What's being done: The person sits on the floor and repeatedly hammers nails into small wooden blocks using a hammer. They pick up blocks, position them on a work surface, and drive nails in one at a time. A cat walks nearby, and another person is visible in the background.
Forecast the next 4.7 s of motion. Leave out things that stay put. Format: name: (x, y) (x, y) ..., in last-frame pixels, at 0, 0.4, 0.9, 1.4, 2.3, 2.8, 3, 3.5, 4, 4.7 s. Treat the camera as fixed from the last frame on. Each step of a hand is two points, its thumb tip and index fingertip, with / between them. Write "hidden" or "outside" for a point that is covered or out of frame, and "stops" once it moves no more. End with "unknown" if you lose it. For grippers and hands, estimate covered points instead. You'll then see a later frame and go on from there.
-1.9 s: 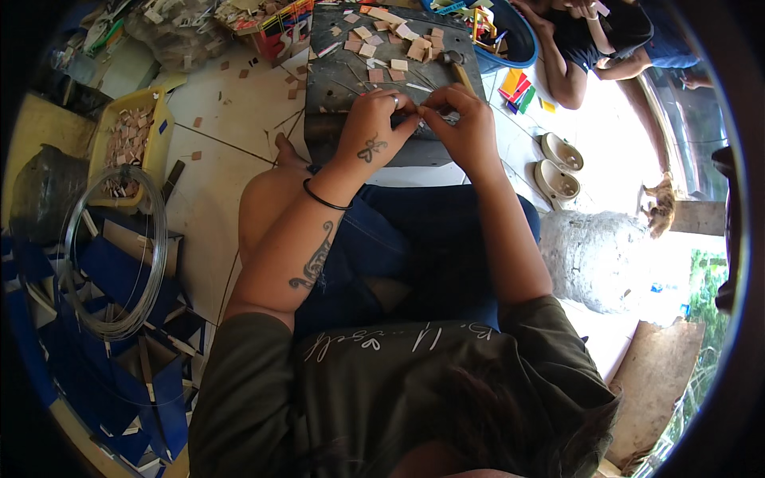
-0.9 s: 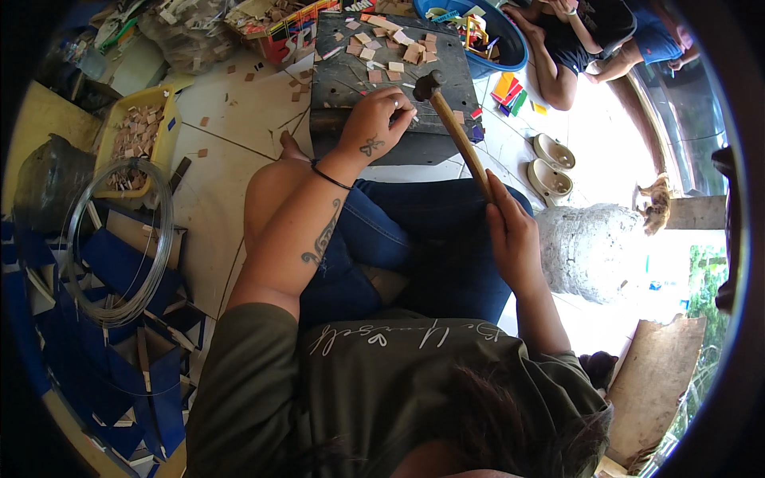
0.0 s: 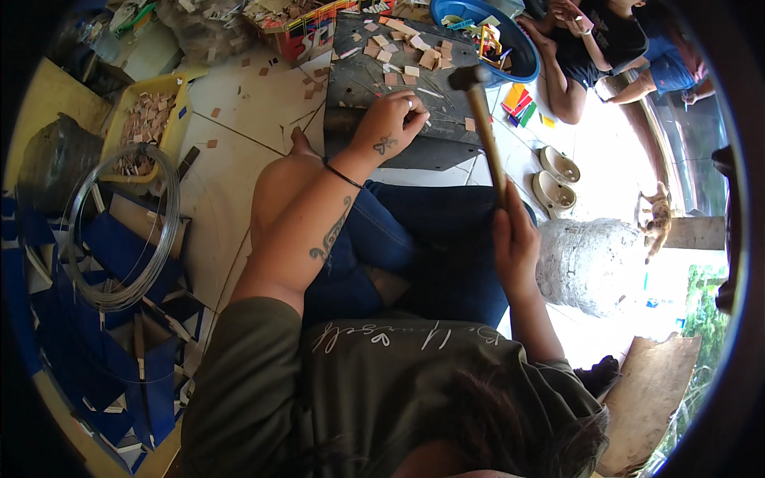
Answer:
wooden-handled hammer: (486, 134) (479, 135) (489, 108) (473, 81) stops
small wooden block: (424, 119) (426, 120) (412, 107) hidden hidden hidden hidden hidden hidden hidden
small wooden block: hidden hidden hidden hidden (418, 49) (407, 101) (412, 112) stops
thin metal nail: hidden hidden hidden hidden hidden (462, 82) (454, 88) (425, 117) stops
left hand: (426, 115)/(419, 117) (426, 114)/(419, 116) (416, 106)/(413, 107) (136, 123)/(132, 122) (415, 44)/(412, 38) (410, 105)/(410, 98) (413, 117)/(413, 106) (412, 122)/(407, 115) stops
right hand: (498, 212)/(503, 180) (500, 212)/(503, 179) (497, 159)/(503, 136) (451, 106)/(455, 98) (443, 93)/(446, 91) (448, 105)/(449, 96) (454, 101)/(452, 96) (429, 113)/(433, 110) (424, 111)/(428, 108) (423, 109)/(426, 107)

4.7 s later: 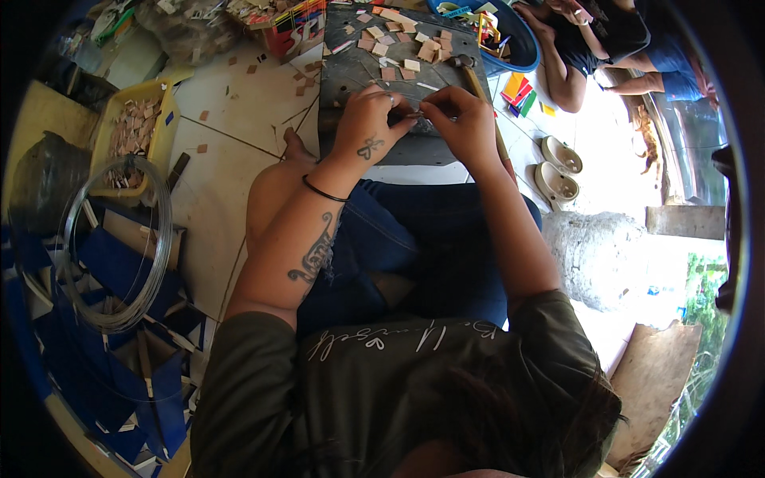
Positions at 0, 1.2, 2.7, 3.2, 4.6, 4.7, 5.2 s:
wooden-handled hammer: (477, 90) (477, 90) (475, 143) (474, 141) (483, 100) stops
left hand: (414, 119)/(405, 112) (418, 116)/(410, 109) (420, 112)/(414, 114) (417, 113)/(414, 111) (120, 132)/(115, 131) (143, 108)/(136, 98) (424, 62)/(410, 46)
right hand: (424, 106)/(427, 103) (421, 108)/(424, 101) (509, 207)/(510, 170) (507, 203)/(509, 164) (453, 92)/(458, 85) (451, 85)/(456, 81) (475, 82)/(473, 86)

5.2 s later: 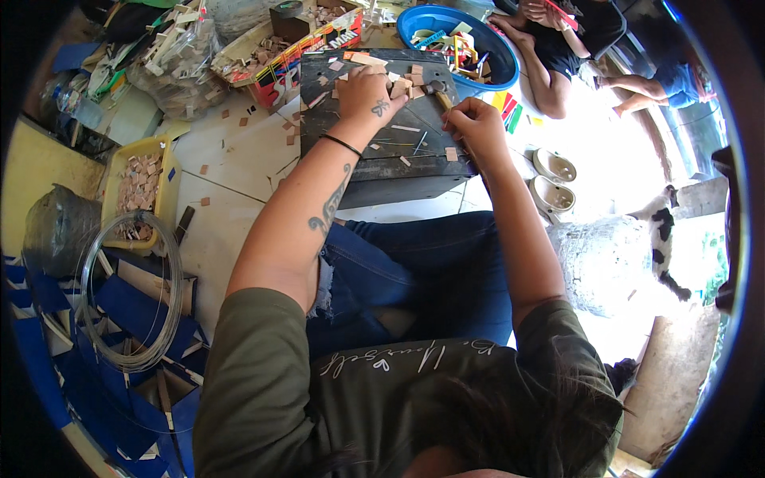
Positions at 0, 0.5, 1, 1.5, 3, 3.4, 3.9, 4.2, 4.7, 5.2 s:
small wooden block: (396, 87) (397, 156) (398, 160) (398, 159) (400, 158) (402, 157) (380, 159) (376, 154) (377, 155) (388, 158)
thin metal nail: hidden (437, 126) (409, 157) (408, 157) (407, 156) (407, 154) hidden hidden hidden hidden
left hand: (400, 100)/(385, 86) (401, 159)/(397, 155) (402, 163)/(397, 160) (402, 163)/(396, 160) (402, 165)/(395, 158) (402, 163)/(394, 160) (384, 162)/(377, 156) (378, 158)/(371, 151) (378, 159)/(373, 153) (382, 161)/(376, 155)
right hand: (449, 114)/(449, 117) (438, 140)/(435, 129) (413, 153)/(417, 150) (411, 155)/(415, 154) (412, 155)/(415, 153) (408, 157)/(411, 153) (410, 155)/(411, 145) (412, 153)/(415, 144) (406, 157)/(407, 147) (409, 160)/(411, 149)

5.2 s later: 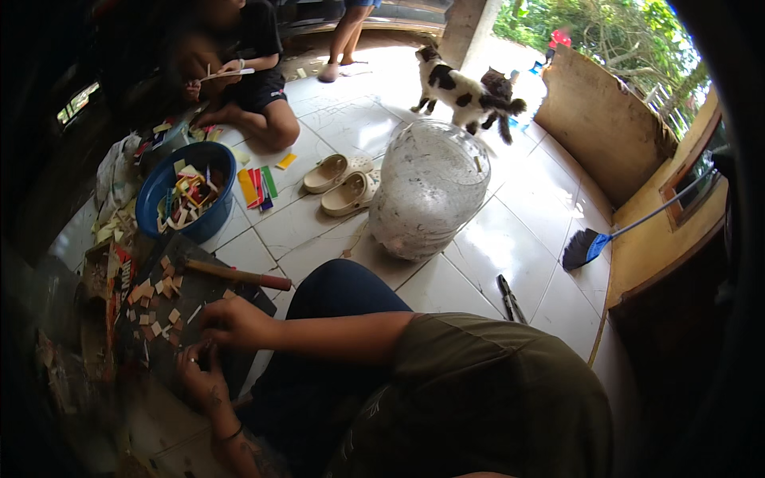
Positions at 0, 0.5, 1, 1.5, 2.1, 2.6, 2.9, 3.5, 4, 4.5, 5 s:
wooden-handled hammer: (233, 275) (233, 275) (233, 275) (233, 275) (233, 275) (233, 275) (233, 275) (229, 291) (220, 318) (221, 318) (225, 299)
thin metal nail: hidden (214, 315) (213, 330) (212, 332) (213, 330) (213, 331) (210, 327) (218, 331) stops
left hand: (210, 346)/(204, 345) (218, 338)/(213, 337) (220, 336)/(214, 336) (220, 335)/(214, 337) (220, 334)/(213, 336) (218, 334)/(213, 336) (213, 330)/(209, 331) stops
right hand: (212, 335)/(205, 327) (220, 317)/(216, 311) (214, 325)/(211, 320) (211, 327)/(209, 322) (212, 325)/(209, 319) (211, 327)/(208, 321) (211, 321)/(204, 310) (280, 303)/(259, 289) (297, 320)/(254, 315) (296, 321)/(257, 316) (290, 298)/(262, 285)

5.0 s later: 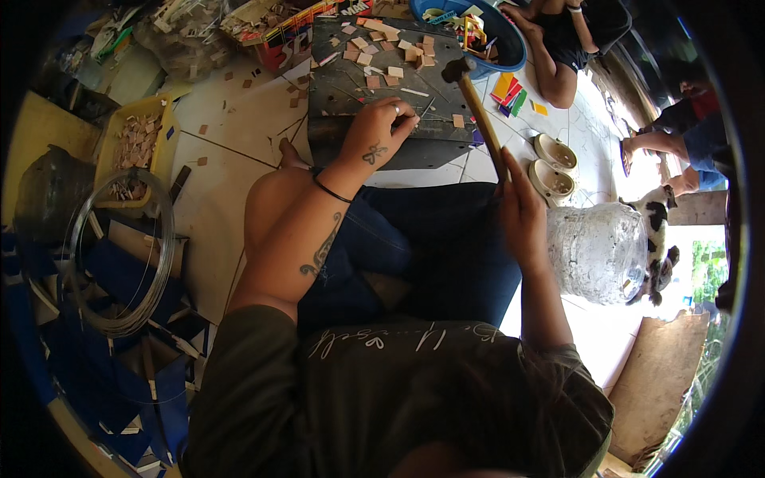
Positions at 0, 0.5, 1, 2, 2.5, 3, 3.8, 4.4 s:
wooden-handled hammer: (482, 122) (467, 90) (467, 89) (466, 86) (466, 86) (466, 86) (470, 108) (458, 132)
small wooden block: (415, 119) (269, 89) hidden hidden hidden hidden hidden hidden
small wooden block: hidden hidden hidden (413, 105) (405, 120) (407, 119) (414, 116) (414, 116)
thin metal nail: hidden hidden hidden (440, 106) (414, 116) (414, 116) (415, 124) (416, 123)
left hand: (416, 120)/(409, 119) (269, 91)/(265, 91) (141, 145)/(133, 141) (416, 111)/(409, 106) (409, 124)/(400, 119) (409, 122)/(400, 118) (417, 113)/(408, 115) (415, 115)/(406, 117)
right hand: (505, 184)/(503, 152) (476, 125)/(481, 101) (441, 89)/(446, 86) (448, 101)/(447, 97) (419, 112)/(422, 108) (417, 111)/(420, 106) (490, 156)/(488, 133) (499, 193)/(492, 154)

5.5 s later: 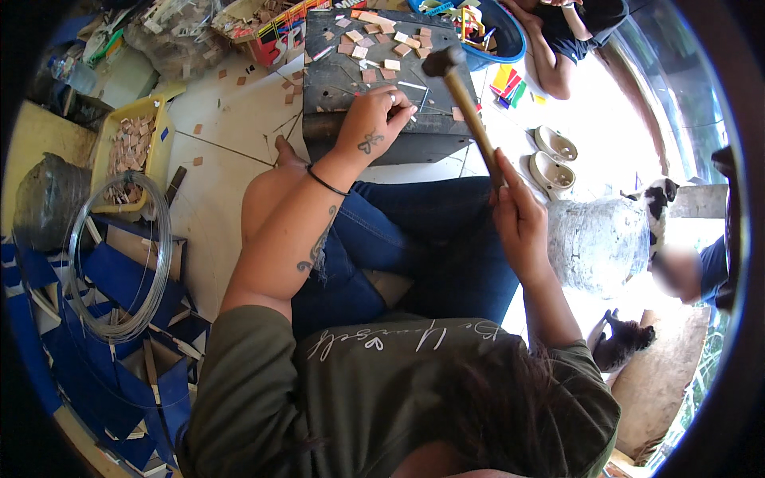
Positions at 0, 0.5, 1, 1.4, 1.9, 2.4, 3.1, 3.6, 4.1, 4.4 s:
wooden-handled hammer: (475, 119) (480, 90) (474, 85) (468, 80) (458, 71) stops
small wooden block: (411, 111) (340, 78) hidden hidden hidden hidden hidden hidden hidden hidden
small wooden block: hidden hidden hidden hidden (397, 63) (399, 110) (392, 96) (401, 112) (400, 112) (400, 101)
thin metal nail: hidden hidden hidden hidden (457, 75) (422, 101) (426, 95) (411, 105) (407, 106) (407, 99)
left hand: (413, 111)/(405, 111) (341, 81)/(338, 84) (130, 160)/(124, 154) (372, 51)/(364, 41) (398, 72)/(396, 59) (399, 114)/(396, 106) (395, 105)/(393, 96) (401, 118)/(396, 111) (401, 116)/(395, 110) (409, 106)/(403, 103)
right hand: (499, 192)/(493, 153) (492, 128)/(498, 107) (427, 83)/(432, 76) (423, 71)/(427, 65) (456, 78)/(454, 71) (424, 98)/(426, 91) (432, 89)/(432, 87) (416, 100)/(421, 97) (410, 102)/(414, 98) (409, 100)/(417, 95)

